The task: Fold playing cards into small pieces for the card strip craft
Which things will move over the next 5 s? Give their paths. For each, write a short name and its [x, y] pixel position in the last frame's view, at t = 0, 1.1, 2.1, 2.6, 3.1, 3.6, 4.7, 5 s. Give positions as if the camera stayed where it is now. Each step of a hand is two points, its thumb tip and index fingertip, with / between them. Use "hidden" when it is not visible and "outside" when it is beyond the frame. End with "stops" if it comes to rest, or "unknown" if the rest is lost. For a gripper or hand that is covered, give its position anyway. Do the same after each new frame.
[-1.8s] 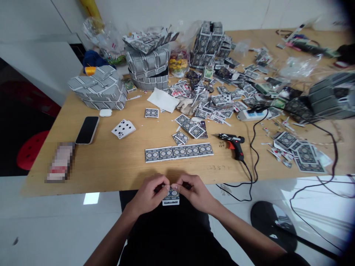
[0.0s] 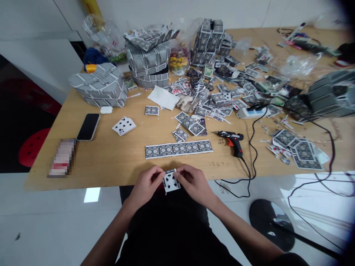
pair of folded playing cards: [171, 182] [169, 178] [169, 177] [169, 178] [168, 177] [169, 177] [168, 174] [169, 173]
left hand: [165, 173]/[163, 178] [160, 179]/[166, 178] [163, 179]/[166, 179] [163, 179]/[166, 178] [165, 187]/[167, 183] [165, 186]/[165, 187] [165, 181]/[167, 180] [165, 180]/[168, 179]
right hand: [174, 173]/[176, 176] [175, 172]/[166, 170] [176, 186]/[171, 179] [178, 185]/[173, 185] [178, 187]/[170, 184] [175, 188]/[170, 184] [177, 183]/[169, 181] [176, 181]/[167, 172]

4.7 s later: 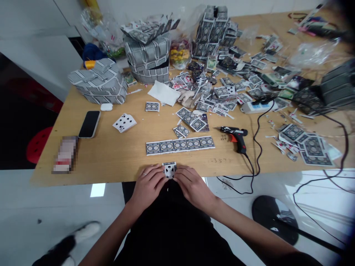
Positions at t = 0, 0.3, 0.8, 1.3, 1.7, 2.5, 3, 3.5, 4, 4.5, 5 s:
left hand: [166, 177]/[168, 177] [166, 177]/[169, 175] [166, 177]/[167, 178] [165, 175]/[167, 176] [165, 174]/[166, 176] [166, 172]/[167, 161] stops
right hand: [177, 179]/[169, 178] [177, 177]/[168, 168] [176, 176]/[167, 172] [177, 176]/[170, 174] [176, 175]/[170, 174] [177, 174]/[167, 171] [174, 171]/[169, 171] [173, 172]/[168, 168] [174, 174]/[165, 166] [171, 172]/[165, 165] [174, 173]/[168, 170]

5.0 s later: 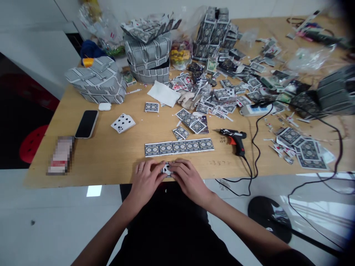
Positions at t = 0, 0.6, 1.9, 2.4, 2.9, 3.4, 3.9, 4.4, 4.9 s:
pair of folded playing cards: [167, 169] [167, 169] [169, 167] [172, 168] [170, 170] [172, 170] [174, 179] [173, 181] [175, 170]
left hand: [165, 173]/[165, 163] [165, 174]/[162, 163] [166, 173]/[166, 172] [169, 173]/[165, 176] [165, 171]/[162, 170] [163, 176]/[164, 170] [173, 185]/[171, 182] [170, 188]/[166, 170] [162, 176]/[160, 162]
right hand: [173, 175]/[167, 172] [173, 175]/[169, 171] [175, 164]/[171, 162] [178, 161]/[179, 166] [177, 167]/[175, 169] [176, 169]/[173, 164] [172, 179]/[168, 169] [173, 180]/[167, 170] [176, 177]/[174, 161]

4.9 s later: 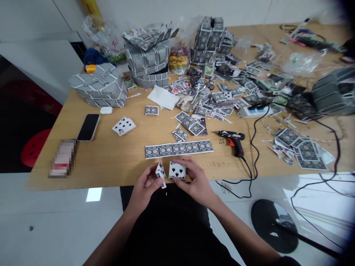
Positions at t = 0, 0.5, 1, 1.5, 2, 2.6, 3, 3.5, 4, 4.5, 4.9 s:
pair of folded playing cards: [174, 171] [171, 173] [170, 176] [168, 176] [168, 176] [168, 172] [169, 171] [170, 163] [169, 163] [167, 168] [167, 167]
left hand: [162, 177]/[160, 164] [162, 174]/[163, 165] [164, 174]/[167, 169] [163, 172]/[170, 172] [163, 170]/[170, 169] [171, 183]/[168, 168] [165, 172]/[165, 175] [167, 174]/[158, 168] [164, 172]/[161, 167] [151, 175]/[156, 172] [159, 174]/[160, 171]
right hand: [175, 179]/[173, 162] [173, 181]/[173, 162] [174, 183]/[169, 163] [170, 187]/[171, 159] [168, 189]/[171, 164] [165, 182]/[169, 164] [169, 176]/[170, 162] [175, 171]/[176, 167] [173, 175]/[174, 167] [172, 176]/[175, 167] [170, 181]/[174, 172]

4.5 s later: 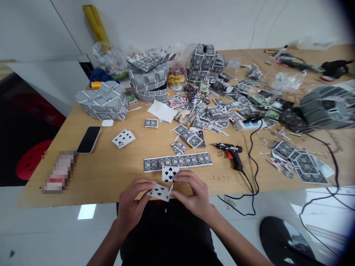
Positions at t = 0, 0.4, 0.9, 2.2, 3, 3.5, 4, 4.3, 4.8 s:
left hand: [149, 190]/[155, 187] [158, 189]/[159, 186] [160, 189]/[159, 188] [163, 191]/[162, 187] unknown
right hand: [171, 191]/[174, 181] [169, 197]/[173, 187] [170, 197]/[173, 188] [171, 190]/[172, 182] [173, 192]/[167, 190] unknown

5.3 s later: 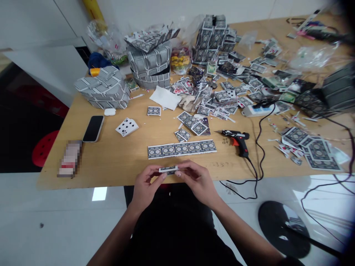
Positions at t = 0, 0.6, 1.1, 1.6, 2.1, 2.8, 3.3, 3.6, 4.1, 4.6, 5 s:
pair of folded playing cards: [169, 170] [171, 172] [170, 152] [166, 124] [166, 127] [168, 125] [167, 123] [166, 122] [169, 121] [167, 124] [168, 125]
left hand: [165, 174]/[162, 169] [168, 175]/[165, 172] [164, 155]/[164, 152] [165, 122]/[162, 124] [164, 126]/[161, 128] [166, 128]/[162, 131] [164, 126]/[161, 131] [163, 124]/[161, 129] [164, 126]/[164, 128] [163, 122]/[163, 124] [163, 123]/[163, 127]
right hand: [176, 173]/[176, 168] [175, 172]/[176, 167] [173, 152]/[174, 147] [167, 122]/[169, 120] [167, 124]/[168, 122] [169, 121]/[170, 120] [166, 126]/[167, 118] [165, 128]/[166, 121] [172, 118]/[174, 117] [171, 120]/[170, 119] [171, 122]/[168, 120]

